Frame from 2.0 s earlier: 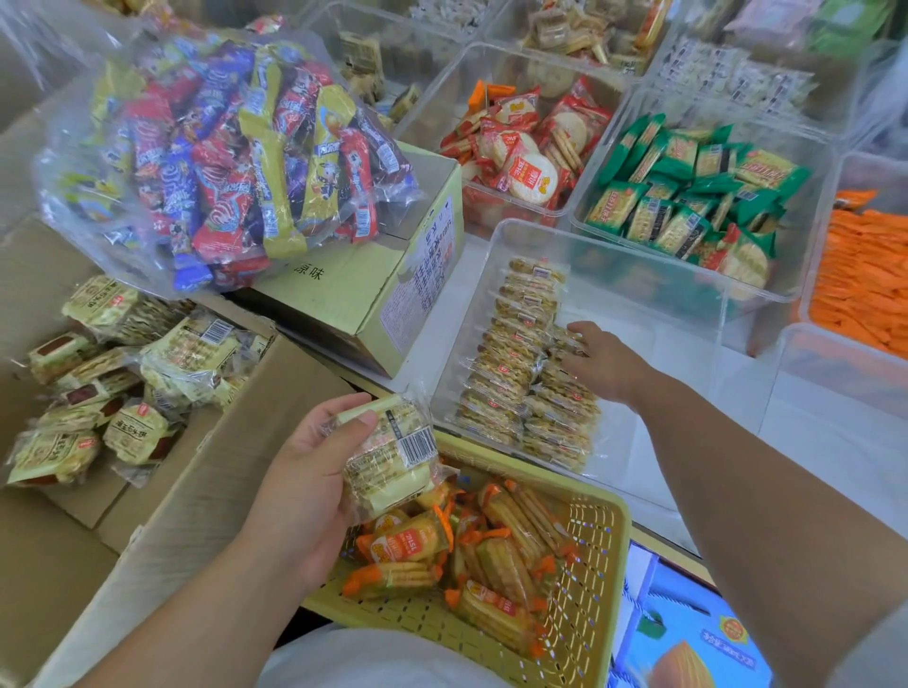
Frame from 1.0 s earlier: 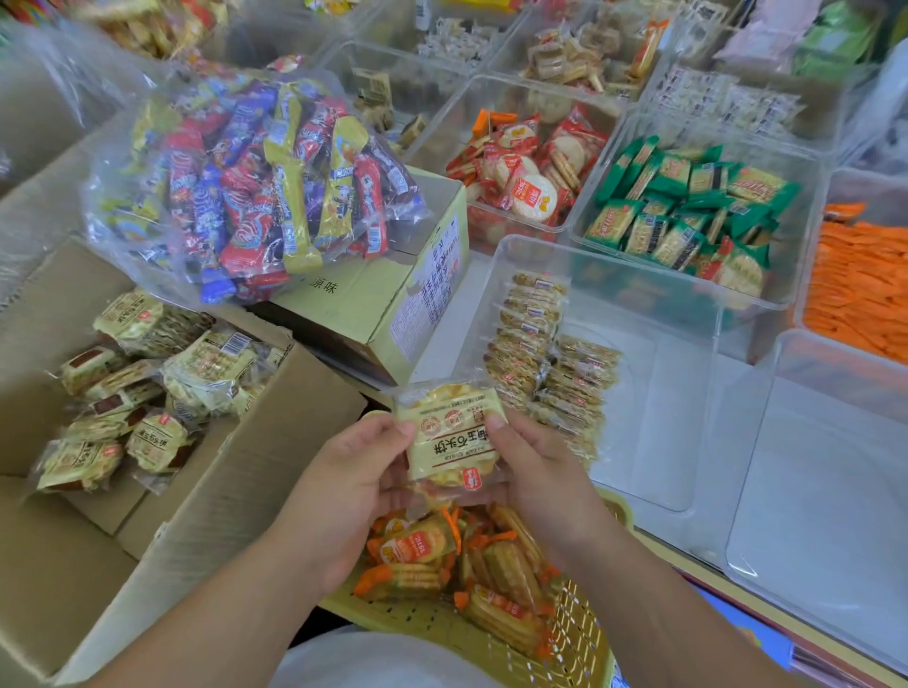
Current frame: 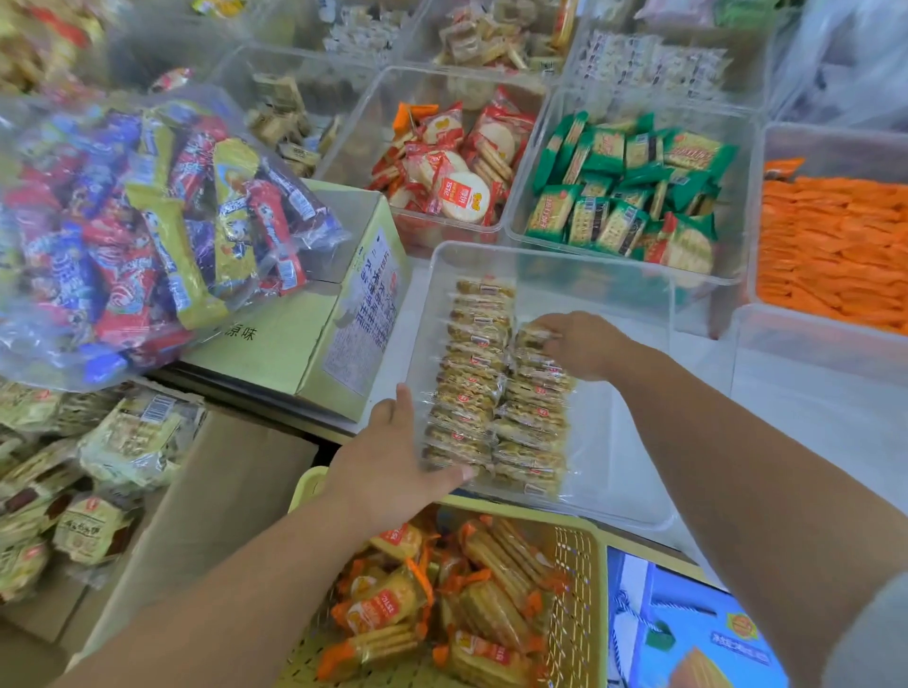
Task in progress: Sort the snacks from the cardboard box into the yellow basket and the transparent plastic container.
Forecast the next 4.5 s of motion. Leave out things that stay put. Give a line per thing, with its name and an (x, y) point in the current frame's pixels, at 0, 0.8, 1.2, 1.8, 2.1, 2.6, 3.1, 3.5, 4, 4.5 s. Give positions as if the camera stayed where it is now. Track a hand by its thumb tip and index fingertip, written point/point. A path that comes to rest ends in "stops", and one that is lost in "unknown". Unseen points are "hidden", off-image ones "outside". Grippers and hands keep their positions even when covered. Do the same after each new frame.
clear-wrapped cream cracker packet: (17, 567) (17, 567) (17, 567) (17, 567) (17, 567) (17, 567) (5, 554) (17, 550) (95, 592) (81, 611)
clear-wrapped cream cracker packet: hidden hidden hidden hidden hidden hidden outside outside (33, 625) (15, 636)
clear-wrapped cream cracker packet: (91, 528) (91, 528) (91, 528) (91, 528) (91, 528) (91, 528) (60, 575) (43, 603) hidden hidden
left hand: (475, 466)/(401, 373) (454, 455)/(404, 371) (244, 584)/(226, 507) outside (3, 502)/(7, 510) (48, 518)/(35, 514) outside/(4, 563) outside/(33, 526) (39, 635)/(125, 532) (25, 655)/(90, 568)
right hand: (548, 338)/(534, 325) (523, 345)/(535, 306) (417, 406)/(433, 363) outside/(72, 582) (18, 631)/(106, 586) (36, 619)/(102, 590) (25, 618)/(97, 587) (29, 619)/(99, 586) (32, 617)/(101, 588) (22, 621)/(98, 587)

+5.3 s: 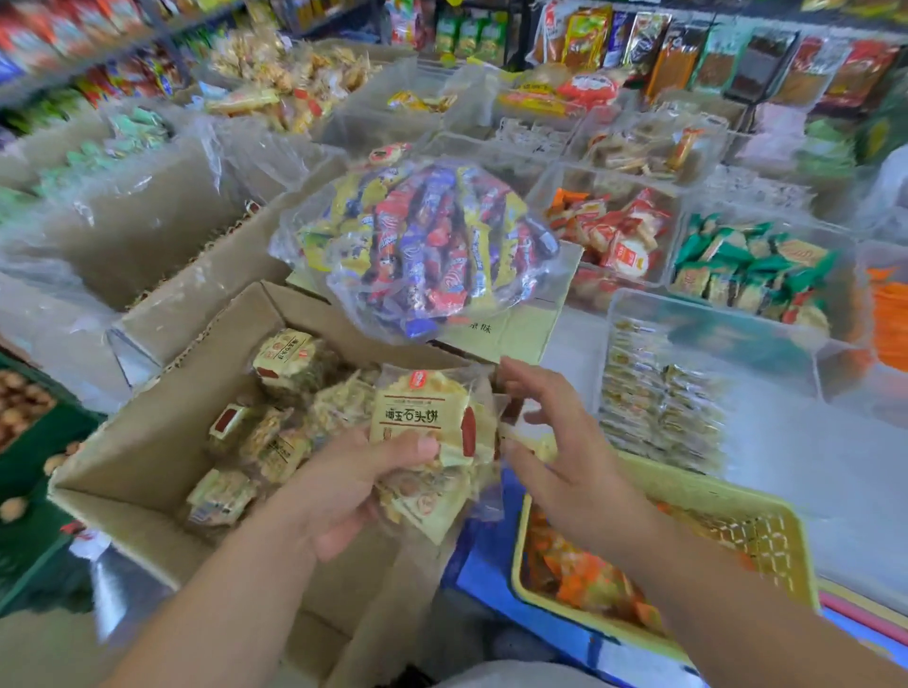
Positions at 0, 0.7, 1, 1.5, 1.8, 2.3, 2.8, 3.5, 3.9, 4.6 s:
clear-wrapped cream cracker packet: (426, 417) (752, 426) (793, 384) (736, 340) (687, 359) (672, 369) (689, 361) (716, 352) stops
clear-wrapped cream cracker packet: (426, 494) (721, 482) (679, 460) (628, 410) (627, 412) (615, 407) (613, 403) (671, 454) (718, 358) (679, 350)
clear-wrapped cream cracker packet: hidden hidden (723, 446) (625, 365) (626, 364) (613, 361) (610, 358) (677, 399) (628, 396) (623, 400)
left hand: (446, 457)/(449, 433) (775, 397)/(727, 421) (672, 355)/(682, 419) (634, 391)/(620, 383) (631, 394)/(614, 381) (609, 396)/(607, 379) (610, 389)/(603, 381) (665, 410)/(663, 413) (609, 393)/(614, 389) (598, 398)/(608, 392)
right hand: (505, 437)/(501, 361) (769, 428)/(744, 394) (793, 407)/(796, 379) (737, 347)/(731, 327) (686, 359)/(678, 346) (675, 359)/(664, 359) (680, 346)/(682, 345) (714, 449)/(687, 420) (756, 377)/(745, 368) (700, 348)/(693, 353)

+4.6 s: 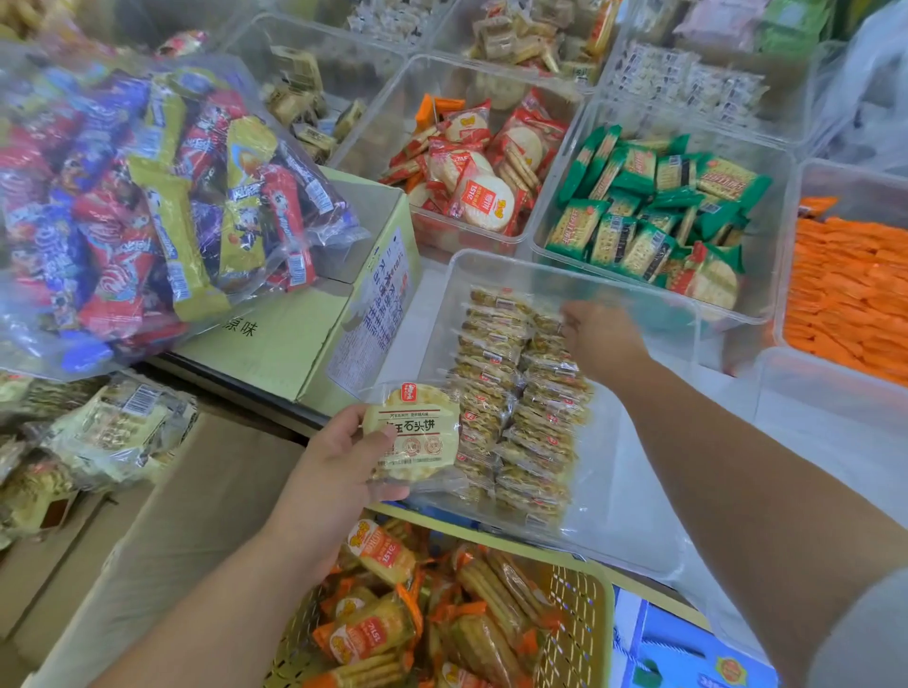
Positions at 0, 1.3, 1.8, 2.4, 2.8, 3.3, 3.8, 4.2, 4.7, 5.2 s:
clear-wrapped cream cracker packet: (550, 326) (558, 347) (555, 346) (550, 360) (553, 345) (557, 341) (561, 338) stops
clear-wrapped cream cracker packet: (414, 433) (525, 325) (553, 282) (569, 324) (587, 315) (599, 320) (602, 329) (592, 308) (590, 307) (575, 307)
left hand: (387, 427)/(402, 418) (511, 318)/(512, 311) (542, 285)/(545, 255) (526, 338)/(533, 310) (561, 310)/(561, 300) (577, 319)/(572, 309) (574, 319)/(589, 301) (507, 343)/(491, 280) (471, 388)/(434, 305) (469, 388)/(435, 305)
right hand: (575, 323)/(567, 329) (532, 364)/(545, 327) (534, 367)/(553, 329) (535, 365)/(544, 334) (539, 352)/(572, 324) (554, 345)/(565, 341) (592, 323)/(582, 329) (601, 288)/(605, 343) (605, 292)/(631, 351) (582, 298)/(603, 345)

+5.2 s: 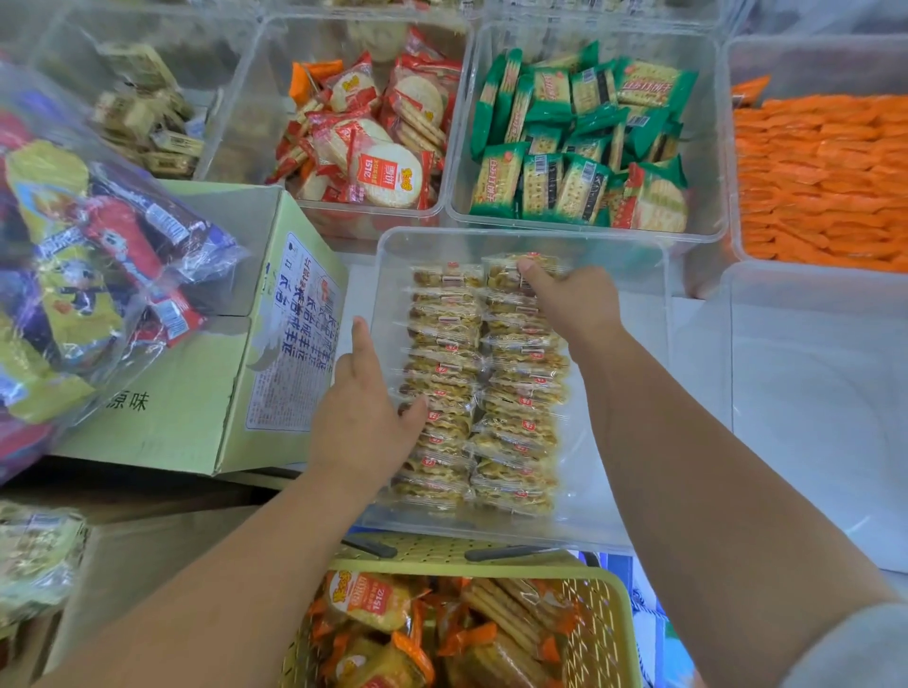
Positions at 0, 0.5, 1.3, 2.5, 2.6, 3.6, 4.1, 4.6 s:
left hand: (423, 392)/(357, 312) (422, 390)/(354, 312) (422, 389)/(352, 311) (411, 386)/(349, 314) (412, 386)/(351, 313) (144, 676)/(161, 617) outside outside
right hand: (523, 258)/(557, 305) (526, 264)/(560, 312) (586, 258)/(556, 296) (573, 317)/(564, 325) (554, 324)/(546, 330) (331, 484)/(365, 421) outside outside

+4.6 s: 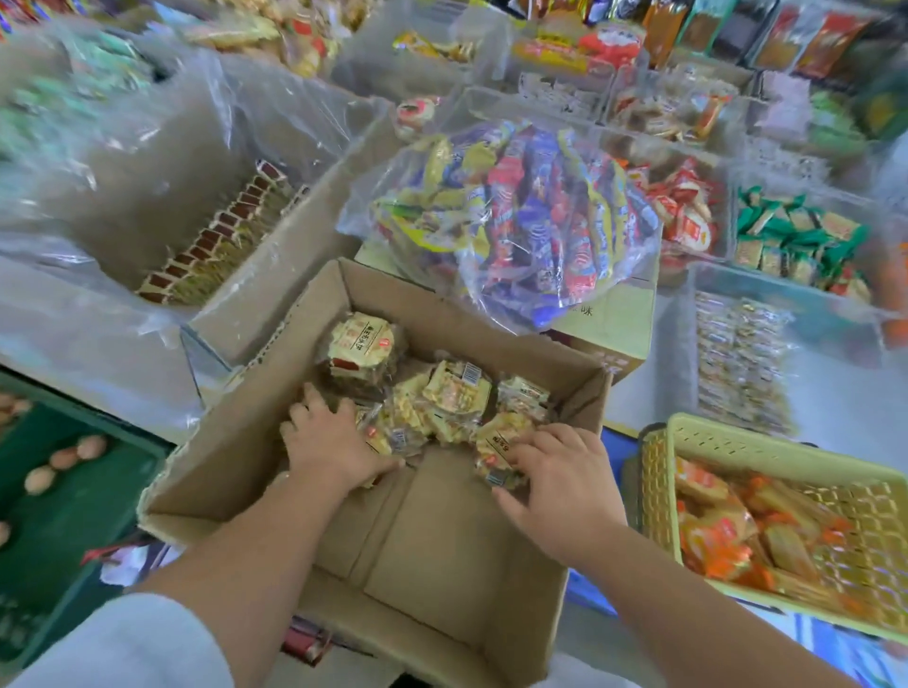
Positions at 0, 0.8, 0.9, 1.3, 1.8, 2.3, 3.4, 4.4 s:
clear-wrapped cream cracker packet: (372, 433) (364, 419) (363, 416) (387, 445) (703, 523) (863, 561) outside (793, 460)
clear-wrapped cream cracker packet: hidden hidden hidden (365, 417) (732, 506) (894, 565) (802, 401) (785, 400)
clear-wrapped cream cracker packet: hidden hidden hidden (352, 402) (721, 480) (871, 530) (786, 376) (790, 429)
left hand: (414, 460)/(346, 401) (377, 446)/(354, 403) (372, 441)/(351, 401) (378, 465)/(382, 407) (751, 590)/(735, 490) (853, 532)/(815, 492) (782, 380)/(778, 364) (762, 382)/(773, 374)
right hand: (492, 484)/(508, 465) (498, 483)/(519, 483) (497, 481)/(519, 484) (488, 485)/(499, 451) (774, 570)/(745, 460) outside outside (840, 450)/(818, 444)

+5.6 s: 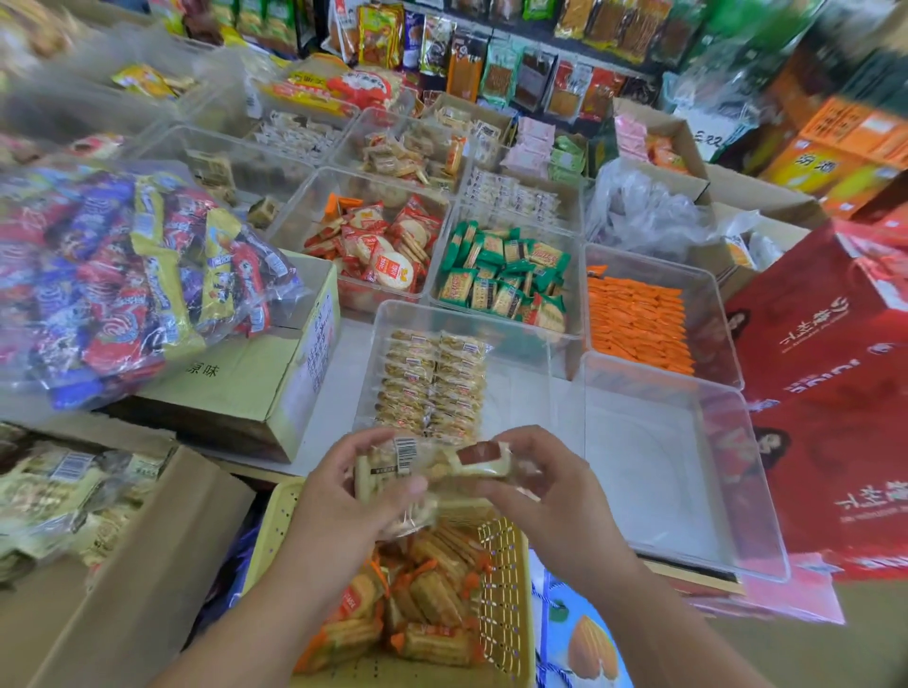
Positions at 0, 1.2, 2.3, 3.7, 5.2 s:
clear-wrapped cream cracker packet: (475, 461) (515, 445) (484, 478) hidden (498, 484)
clear-wrapped cream cracker packet: (393, 479) (395, 477) (392, 475) (444, 464) (493, 467)
left hand: (432, 476)/(396, 422) (380, 434)/(389, 425) (369, 437)/(382, 425) (419, 469)/(423, 474) (400, 464)/(352, 407)
right hand: (477, 486)/(485, 452) (541, 441)/(512, 430) (512, 476)/(497, 479) (439, 550)/(442, 450) (515, 467)/(495, 463)

